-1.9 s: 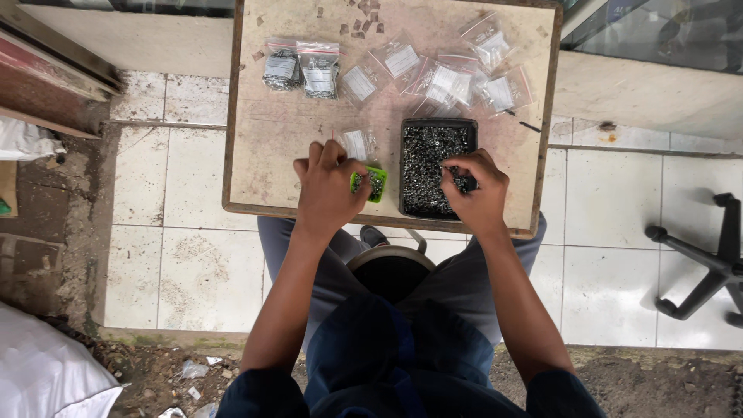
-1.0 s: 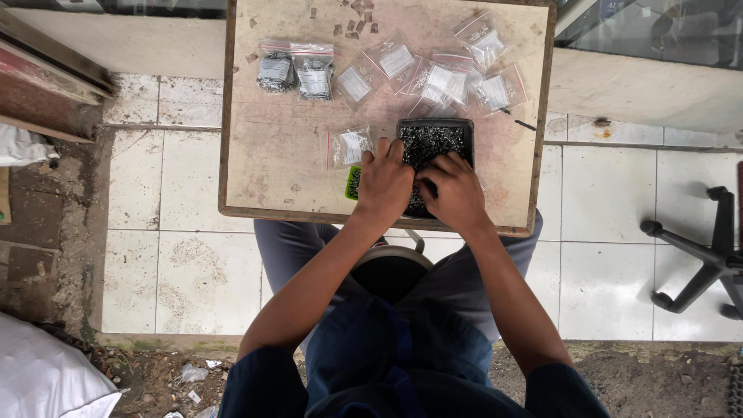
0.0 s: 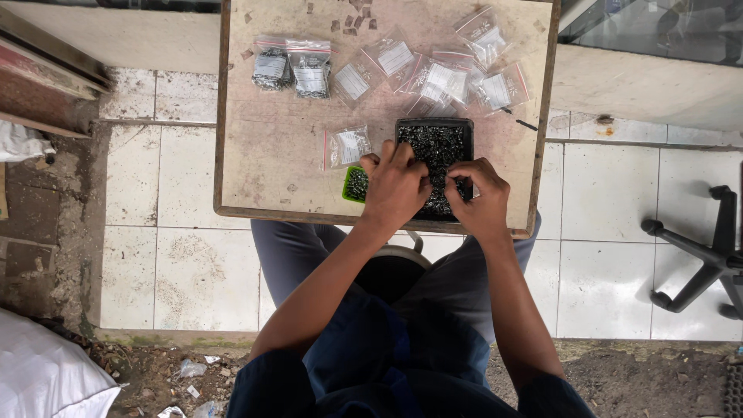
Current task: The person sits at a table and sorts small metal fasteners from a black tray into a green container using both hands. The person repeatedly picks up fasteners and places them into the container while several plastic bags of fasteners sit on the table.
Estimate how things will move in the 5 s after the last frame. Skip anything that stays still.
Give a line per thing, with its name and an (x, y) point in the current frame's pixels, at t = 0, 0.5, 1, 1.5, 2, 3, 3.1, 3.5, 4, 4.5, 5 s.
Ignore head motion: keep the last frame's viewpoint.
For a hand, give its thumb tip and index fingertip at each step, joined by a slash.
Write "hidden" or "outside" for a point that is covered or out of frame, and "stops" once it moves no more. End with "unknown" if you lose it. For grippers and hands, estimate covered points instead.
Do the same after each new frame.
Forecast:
small metal fastener: hidden hidden hidden hidden hidden (440, 173) (446, 172) (444, 173) (447, 174) (445, 177) (455, 177)
left hand: (424, 184)/(419, 181) (346, 174)/(349, 170) (410, 173)/(405, 179) (424, 173)/(414, 174) (344, 181)/(337, 180) (412, 185)/(409, 197) (413, 190)/(412, 198) (419, 183)/(413, 194) (420, 178)/(416, 189) (427, 180)/(422, 188) (355, 185)/(351, 191)
right hand: (449, 174)/(449, 176) (416, 189)/(410, 189) (430, 188)/(430, 181) (437, 179)/(434, 176) (438, 186)/(442, 188) (445, 176)/(443, 173) (451, 173)/(448, 172) (450, 174)/(447, 173) (453, 174)/(451, 173) (451, 177)/(449, 176) (459, 179)/(457, 178)

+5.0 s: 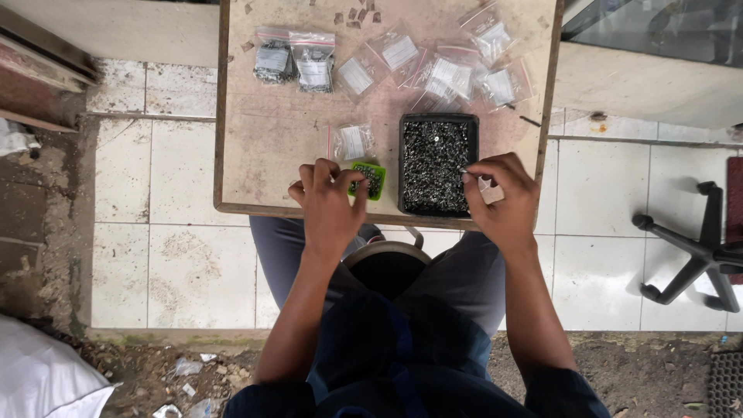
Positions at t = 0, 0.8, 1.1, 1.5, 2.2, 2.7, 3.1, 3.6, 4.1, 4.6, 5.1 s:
left hand: (361, 178)/(357, 184) (413, 192)/(411, 195) (413, 184)/(410, 198) (421, 184)/(412, 193) (435, 170)/(422, 172) (364, 174)/(358, 177) (371, 163)/(371, 152) (413, 175)/(410, 180) (425, 175)/(416, 176) (361, 172)/(358, 178) (348, 164)/(352, 165)
right hand: (467, 173)/(466, 171) (435, 191)/(436, 190) (444, 181)/(443, 179) (433, 197)/(432, 181) (442, 180)/(441, 178) (472, 174)/(470, 171) (439, 174)/(436, 161) (437, 171)/(439, 169) (444, 163)/(445, 162) (436, 183)/(444, 180) (387, 183)/(388, 170)

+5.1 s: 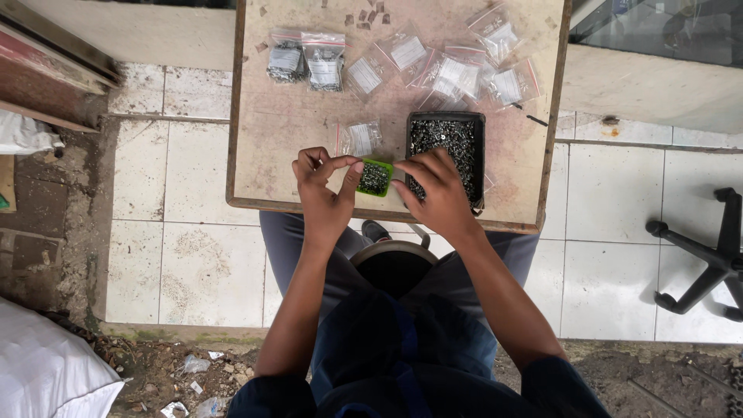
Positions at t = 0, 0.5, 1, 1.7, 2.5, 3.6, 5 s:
left hand: (355, 158)/(359, 159) (408, 167)/(406, 167) (430, 164)/(421, 168) (422, 168)/(417, 180) (423, 172)/(423, 190) (347, 154)/(353, 147) (423, 155)/(423, 171)
right hand: (394, 177)/(395, 164) (446, 166)/(449, 152) (446, 160)/(447, 163) (446, 159)/(446, 159) (445, 159)/(445, 158) (425, 169)/(424, 157) (455, 141)/(454, 141)

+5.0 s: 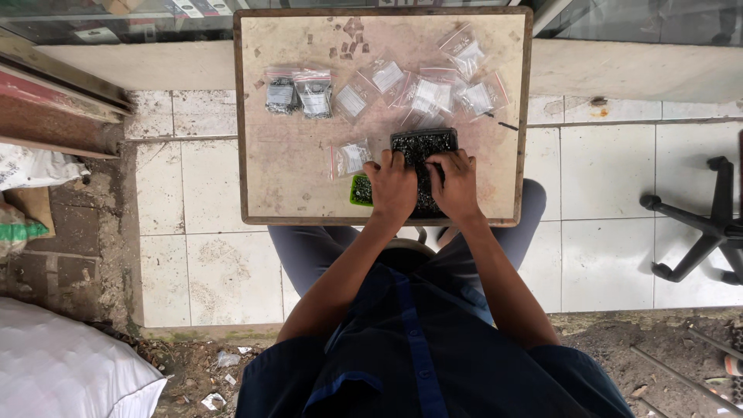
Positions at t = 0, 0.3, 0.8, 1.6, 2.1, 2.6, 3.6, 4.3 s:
left hand: (405, 171)/(406, 186) (414, 165)/(409, 176) (365, 178)/(358, 185) (410, 187)/(406, 188) (412, 183)/(404, 189) (415, 181)/(411, 189) (344, 189)/(345, 188) (404, 189)/(400, 195)
right hand: (430, 160)/(428, 161) (434, 158)/(430, 159) (413, 167)/(423, 168) (423, 193)/(424, 188) (427, 177)/(425, 177) (427, 177)/(424, 178) (389, 192)/(376, 188) (419, 192)/(414, 192)

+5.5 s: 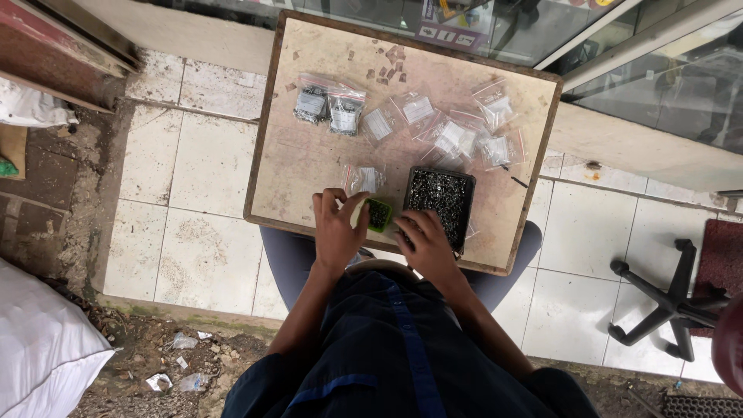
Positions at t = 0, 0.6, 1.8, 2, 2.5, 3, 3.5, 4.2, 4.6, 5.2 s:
small green plastic container: (376, 215) (376, 215) (376, 215) (376, 215) (379, 214) (390, 209) stops
left hand: (364, 202)/(367, 199) (418, 222)/(411, 229) (392, 221)/(387, 224) (372, 221)/(367, 226) (379, 231)/(382, 212) (424, 231)/(429, 221) (421, 225)/(413, 233) (425, 222)/(417, 236) (426, 227)/(422, 233) (436, 224)/(424, 226)
right hand: (396, 229)/(393, 219) (438, 216)/(435, 215) (428, 219)/(426, 216) (421, 217)/(423, 219) (420, 226)/(423, 225) (423, 227)/(428, 228) (441, 224)/(445, 223) (437, 223)/(440, 222) (442, 222)/(440, 215) (445, 220)/(443, 215)

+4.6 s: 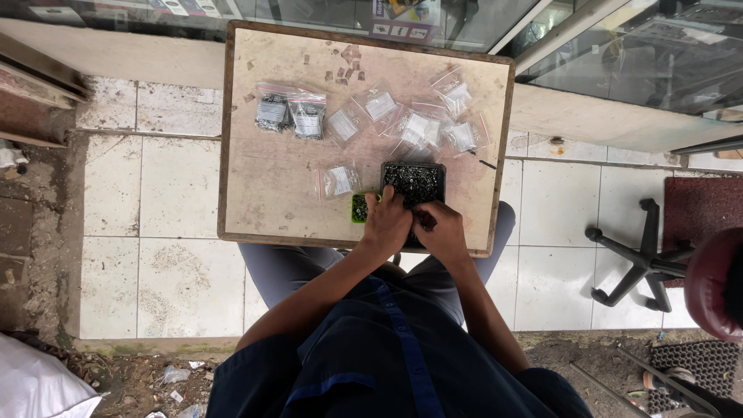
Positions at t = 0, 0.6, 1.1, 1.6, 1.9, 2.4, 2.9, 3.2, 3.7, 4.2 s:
left hand: (403, 222)/(400, 229) (412, 218)/(400, 222) (357, 213)/(356, 216) (374, 218)/(377, 212) (395, 227)/(392, 219) (397, 210)/(401, 199) (400, 190)/(394, 201) (406, 193)/(398, 202) (412, 200)/(403, 211) (400, 198)/(392, 204)
right hand: (417, 215)/(414, 209) (419, 213)/(417, 209) (443, 200)/(442, 196) (428, 206)/(425, 196) (421, 200)/(419, 185) (409, 198)/(402, 193) (427, 195)/(425, 192) (424, 196)/(422, 193) stops

